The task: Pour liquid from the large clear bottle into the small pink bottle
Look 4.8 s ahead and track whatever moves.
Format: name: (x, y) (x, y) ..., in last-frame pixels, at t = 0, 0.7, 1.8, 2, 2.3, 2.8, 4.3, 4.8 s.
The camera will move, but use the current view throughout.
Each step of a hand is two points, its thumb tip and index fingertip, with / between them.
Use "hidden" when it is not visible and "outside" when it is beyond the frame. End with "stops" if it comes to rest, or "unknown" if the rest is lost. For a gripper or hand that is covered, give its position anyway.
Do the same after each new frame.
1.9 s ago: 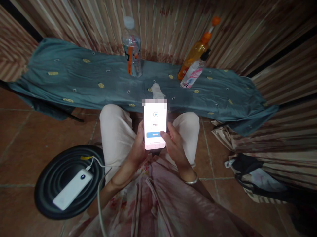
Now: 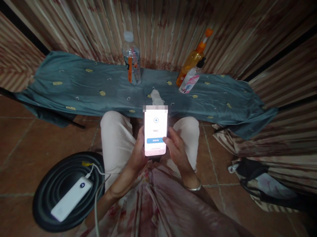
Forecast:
right hand: (162, 138)/(158, 130) (163, 134)/(160, 126) (157, 142)/(158, 134) (158, 142)/(157, 135) (160, 140)/(157, 136) (167, 127)/(163, 128) (166, 124)/(161, 126) unknown

